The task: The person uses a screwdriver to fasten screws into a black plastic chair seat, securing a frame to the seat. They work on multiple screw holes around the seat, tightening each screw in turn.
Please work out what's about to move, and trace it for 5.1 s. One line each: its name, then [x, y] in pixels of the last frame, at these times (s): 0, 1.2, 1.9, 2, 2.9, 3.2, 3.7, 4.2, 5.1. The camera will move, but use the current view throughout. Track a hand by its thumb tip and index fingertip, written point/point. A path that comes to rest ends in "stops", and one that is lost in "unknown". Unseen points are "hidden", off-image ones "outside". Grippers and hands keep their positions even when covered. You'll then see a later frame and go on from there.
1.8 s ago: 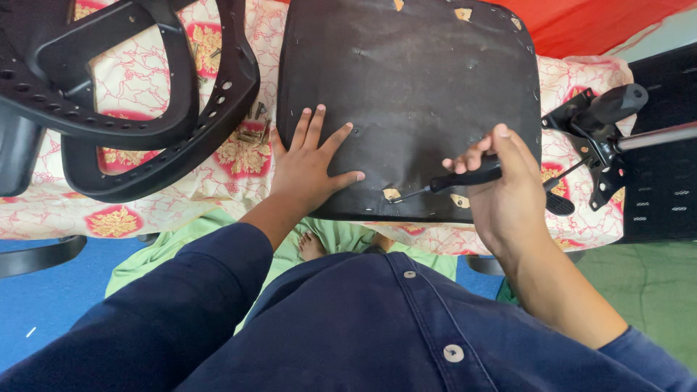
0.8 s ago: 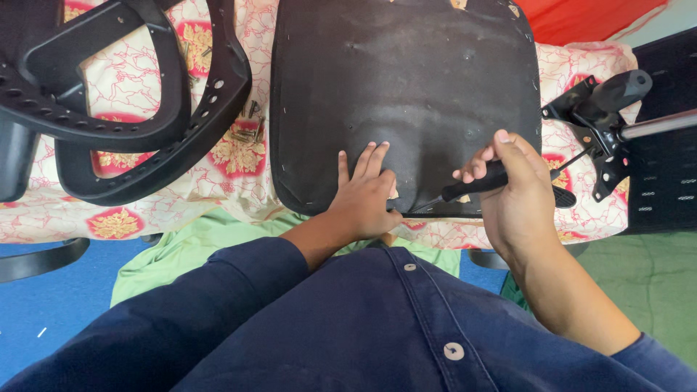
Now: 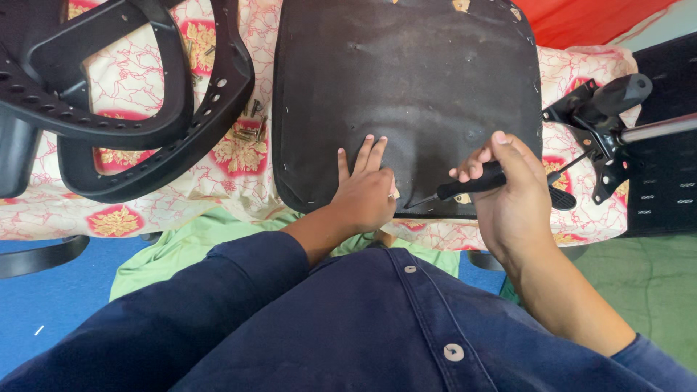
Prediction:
black-handled screwdriver: [457, 188] [471, 202] [430, 241] [429, 240] [419, 203] [410, 200] [405, 202] [397, 197] [430, 161]
small metal screw: hidden hidden hidden hidden [397, 200] [389, 199] [387, 198] [378, 176] [359, 130]
left hand: [387, 202]/[385, 197] [397, 194]/[386, 193] [376, 209]/[389, 195] [377, 216]/[387, 199] [385, 190]/[389, 197] [345, 145]/[351, 149] [340, 141]/[345, 147] [344, 141]/[345, 148] [343, 128]/[358, 147]
right hand: [503, 135]/[489, 158] [472, 148]/[471, 161] [399, 212]/[392, 204] [400, 212]/[393, 204] [396, 205]/[398, 200] [387, 202]/[398, 198] [389, 203]/[394, 197] [390, 208]/[395, 200] [394, 148]/[394, 125]

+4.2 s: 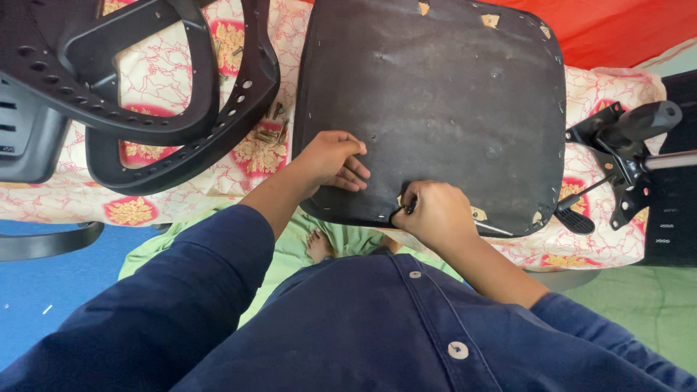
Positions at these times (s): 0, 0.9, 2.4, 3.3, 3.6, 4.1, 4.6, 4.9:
black-handled screwdriver: [411, 205] [447, 172] [500, 166] [490, 172] [484, 174] [470, 170] [464, 173] [462, 173]
small metal screw: [395, 182] [381, 136] [353, 66] stops
left hand: [362, 147]/[362, 153] [361, 134]/[374, 153] [316, 124]/[305, 123] [416, 198]/[407, 190] [414, 202]/[406, 196] stops
right hand: [403, 216]/[408, 208] [412, 156]/[414, 134] [537, 134]/[521, 135] [558, 140]/[541, 144] [549, 144]/[531, 146] [521, 142]/[505, 145] [511, 147]/[498, 147] [509, 146]/[494, 146]

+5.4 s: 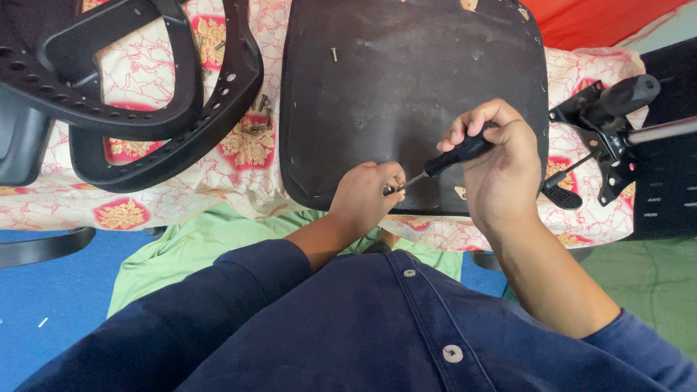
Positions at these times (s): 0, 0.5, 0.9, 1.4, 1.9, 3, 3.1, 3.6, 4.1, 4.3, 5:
black-handled screwdriver: [448, 159] [446, 156] [446, 154] [432, 166] [425, 170] [429, 181] [435, 185] [444, 181] [453, 188] [452, 185] [433, 187]
small metal screw: [392, 189] [392, 189] [392, 190] [393, 191] [393, 192] [387, 199] [411, 213] [418, 215] [417, 207] [408, 203] [395, 204]
left hand: [402, 197]/[399, 187] [400, 197]/[400, 186] [401, 195]/[399, 186] [403, 196]/[400, 184] [401, 199]/[401, 190] [384, 196]/[386, 166] [367, 182]/[361, 160] [339, 149]/[325, 160] [348, 147]/[339, 165] [342, 145]/[336, 164] [322, 140]/[317, 162]
right hand: [494, 130]/[479, 130] [493, 120]/[478, 123] [490, 120]/[475, 121] [434, 147]/[442, 135] [432, 127]/[414, 149] [442, 155]/[428, 155] [441, 160]/[439, 160] [473, 145]/[436, 157] [489, 149]/[467, 154] [495, 158]/[460, 159] [455, 145]/[438, 160]

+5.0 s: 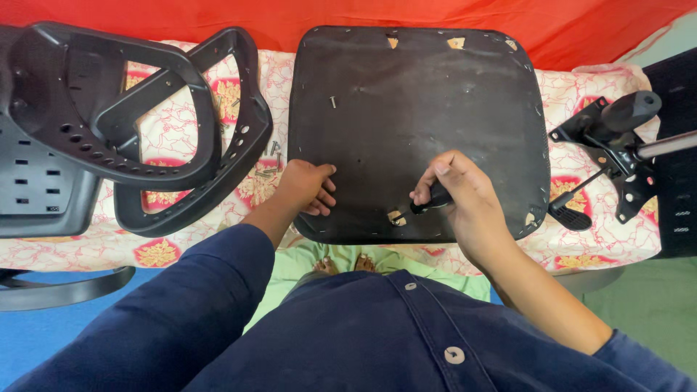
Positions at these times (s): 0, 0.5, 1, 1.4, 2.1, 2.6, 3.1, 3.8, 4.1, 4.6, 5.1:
black-handled screwdriver: [428, 203] [414, 198] [446, 180] [437, 186] [418, 195] [410, 199] [419, 189] [423, 194] [413, 203] [410, 192] [407, 200]
right hand: [444, 164]/[431, 178] [432, 165]/[408, 181] [488, 148]/[465, 159] [483, 155]/[460, 166] [451, 166]/[432, 178] [426, 173]/[416, 179] [447, 157]/[409, 161] [459, 158]/[421, 164] [417, 181]/[425, 180] [433, 156]/[401, 167] [410, 172]/[418, 176]

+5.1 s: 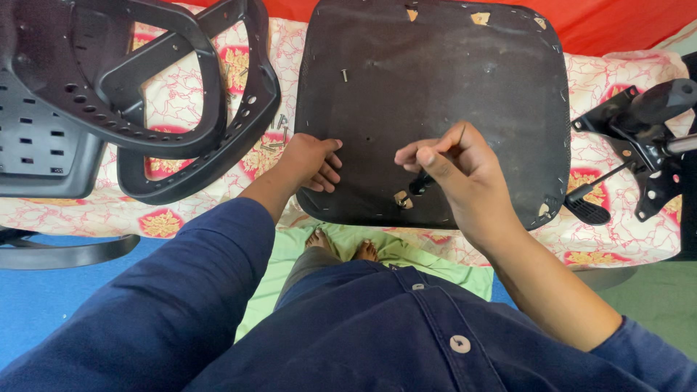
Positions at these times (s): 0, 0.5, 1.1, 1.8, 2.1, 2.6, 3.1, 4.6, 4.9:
black-handled screwdriver: [421, 182] [416, 175] [420, 167] [429, 183] [423, 184] [446, 190] [474, 194] [472, 188] [462, 196]
small metal screw: [402, 203] [402, 202] [402, 204] [409, 208] [413, 215] [425, 217] [449, 212] [441, 213] [437, 213]
left hand: [338, 142]/[336, 166] [339, 143]/[336, 166] [339, 143]/[337, 167] [343, 147]/[340, 169] [345, 152]/[341, 174] [355, 158]/[351, 179] [377, 158]/[371, 177] [368, 161]/[362, 178] [363, 160]/[358, 178]
right hand: [427, 152]/[435, 156] [434, 138]/[412, 155] [440, 123]/[404, 137] [437, 143]/[410, 162] [432, 152]/[412, 163] [457, 149]/[440, 162] [484, 173]/[475, 177] [499, 164]/[468, 169] [469, 168]/[481, 174]

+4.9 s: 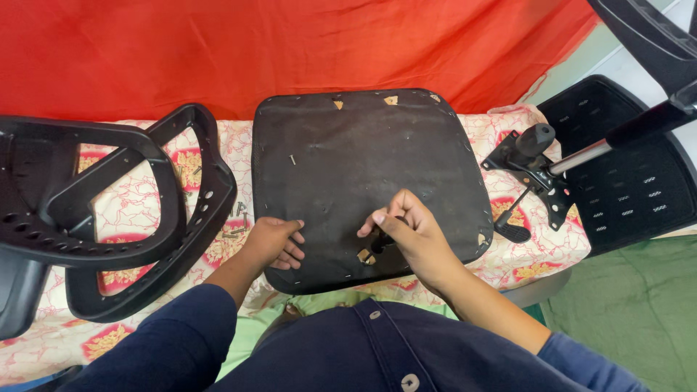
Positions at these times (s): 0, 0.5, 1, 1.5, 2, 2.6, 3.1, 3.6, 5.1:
black-handled screwdriver: [381, 241] [375, 232] [375, 243] [369, 243] [370, 237] [366, 239] [325, 237] [334, 235] [334, 237]
small metal screw: [365, 260] [363, 261] [355, 265] [345, 265] stops
left hand: [301, 224]/[300, 241] [299, 223]/[299, 241] [292, 223]/[293, 243] [286, 221]/[286, 241] stops
right hand: [381, 216]/[392, 219] [387, 208]/[370, 214] [386, 210]/[368, 219] [379, 217]/[379, 221] [391, 209]/[377, 218] [377, 209]/[366, 222] [305, 202]/[308, 226] [313, 201]/[324, 225] [307, 207]/[313, 223]

